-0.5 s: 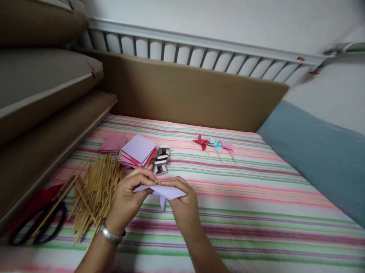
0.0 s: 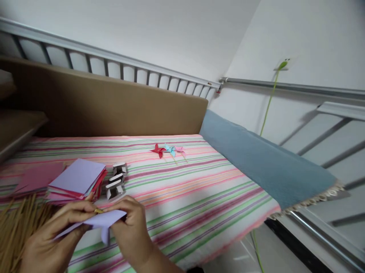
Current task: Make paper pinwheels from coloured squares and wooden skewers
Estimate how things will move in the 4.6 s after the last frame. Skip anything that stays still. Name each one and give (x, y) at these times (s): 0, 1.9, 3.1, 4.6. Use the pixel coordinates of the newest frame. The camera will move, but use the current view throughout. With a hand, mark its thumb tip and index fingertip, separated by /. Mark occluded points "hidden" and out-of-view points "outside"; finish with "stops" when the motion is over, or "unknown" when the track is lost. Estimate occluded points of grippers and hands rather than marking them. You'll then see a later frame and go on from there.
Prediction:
lavender pinwheel on a wooden skewer: (102, 221) (187, 153) stops
left hand: (89, 220)/(88, 219) outside (88, 236)/(99, 225) (93, 231)/(103, 224)
right hand: (110, 216)/(100, 211) (187, 165)/(186, 165) (93, 190)/(81, 183) (86, 192)/(81, 188)

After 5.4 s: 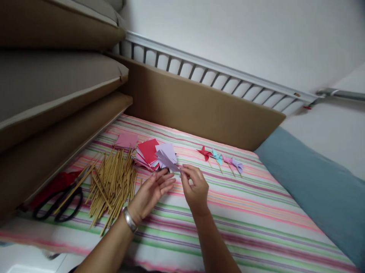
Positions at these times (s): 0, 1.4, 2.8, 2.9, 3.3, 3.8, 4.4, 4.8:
lavender paper square folded into pinwheel blades: (167, 157) (166, 170) (181, 169) (177, 169) (166, 175) (166, 176) (171, 182) (170, 178)
left hand: (157, 172)/(169, 172) (159, 172)/(166, 170) (169, 176)/(170, 170) (166, 174)/(170, 172) (164, 176)/(163, 173) (163, 175)/(163, 175) (170, 182)/(172, 182) (167, 177)/(169, 178)
right hand: (185, 175)/(180, 170) (167, 194)/(161, 183) (189, 177)/(188, 176) (189, 179)/(186, 177) (171, 187)/(165, 183) (172, 190)/(166, 189) (172, 192)/(171, 192) (176, 189)/(171, 189)

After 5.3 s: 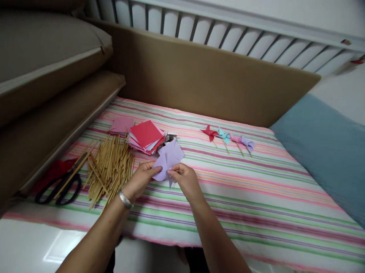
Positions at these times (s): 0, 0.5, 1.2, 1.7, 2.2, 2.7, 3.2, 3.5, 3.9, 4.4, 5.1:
lavender paper square folded into pinwheel blades: (164, 168) (168, 168) (171, 163) (155, 159) (162, 163) (164, 167) (169, 173) (174, 177) (173, 170) (177, 205) hidden
left hand: (165, 167)/(168, 169) (165, 178)/(169, 165) (173, 169)/(172, 166) (154, 160)/(153, 159) (161, 167)/(161, 166) (164, 172)/(163, 173) (165, 178)/(164, 179) (171, 181)/(169, 183) (173, 173)/(173, 166) (180, 211)/(174, 204) unknown
right hand: (168, 171)/(171, 172) (167, 175)/(175, 153) (172, 165)/(176, 156) (171, 173)/(165, 165) (164, 172)/(164, 174) (166, 172)/(166, 173) (170, 175)/(174, 154) (173, 178)/(172, 157) (176, 168)/(179, 151) (194, 208)/(197, 177) unknown

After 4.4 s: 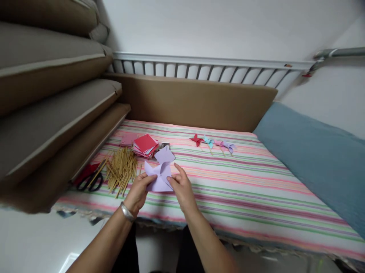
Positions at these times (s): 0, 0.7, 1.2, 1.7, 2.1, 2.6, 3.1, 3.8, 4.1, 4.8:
lavender paper square folded into pinwheel blades: (160, 176) (186, 222) (226, 217) (203, 229) (164, 247) (153, 242) (143, 247) (155, 250) (156, 251) (158, 257)
left hand: (159, 175)/(158, 175) (190, 220)/(184, 214) (241, 225)/(232, 221) (215, 241)/(205, 229) (165, 259)/(163, 251) (154, 257)/(158, 237) (144, 251)/(143, 243) (157, 253)/(156, 241) (157, 254)/(155, 245) (159, 254)/(155, 245)
right hand: (169, 177)/(174, 163) (208, 249)/(202, 251) (236, 224)/(234, 226) (219, 234)/(217, 229) (170, 247)/(158, 224) (154, 244)/(163, 213) outside outside outside outside

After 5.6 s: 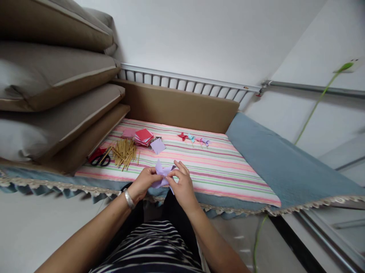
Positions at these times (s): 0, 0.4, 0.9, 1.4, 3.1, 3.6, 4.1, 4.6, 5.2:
lavender paper square folded into pinwheel blades: (163, 175) (164, 180) (164, 177) (159, 175) (133, 128) (129, 129) (132, 128) (139, 132) (141, 134)
left hand: (166, 178)/(167, 175) (164, 182)/(165, 180) (163, 176)/(161, 169) (162, 176)/(162, 173) (135, 130)/(133, 129) (129, 130)/(128, 128) (133, 129)/(131, 128) (140, 131)/(140, 131) (143, 134)/(142, 133)
right hand: (168, 177)/(167, 178) (168, 179)/(169, 164) (165, 176)/(163, 161) (162, 173)/(166, 159) (164, 144)/(163, 144) (158, 149)/(157, 150) (151, 147)/(151, 147) unknown

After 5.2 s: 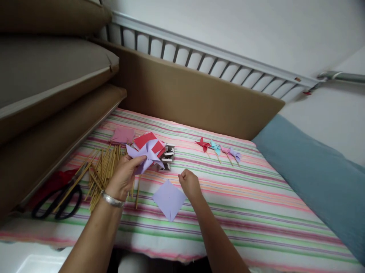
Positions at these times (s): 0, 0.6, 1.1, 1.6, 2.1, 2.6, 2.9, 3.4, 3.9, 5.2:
lavender paper square folded into pinwheel blades: (146, 155) (155, 157) (166, 163) (172, 167) (173, 168) (174, 168) (174, 168) (174, 168) (176, 170) (130, 150)
left hand: (149, 155)/(146, 151) (159, 157)/(156, 151) (169, 164)/(166, 159) (177, 169)/(175, 167) (176, 170)/(175, 168) (179, 172)/(179, 169) (180, 172)/(179, 168) (179, 172)/(179, 168) (181, 173)/(179, 169) (134, 152)/(129, 146)
right hand: (180, 173)/(180, 178) (184, 182)/(179, 181) (187, 173)/(183, 172) (179, 174)/(176, 174) (180, 174)/(177, 173) (179, 174)/(177, 172) (179, 173)/(178, 173) (180, 173)/(178, 173) (180, 174)/(180, 174) (174, 187)/(175, 177)

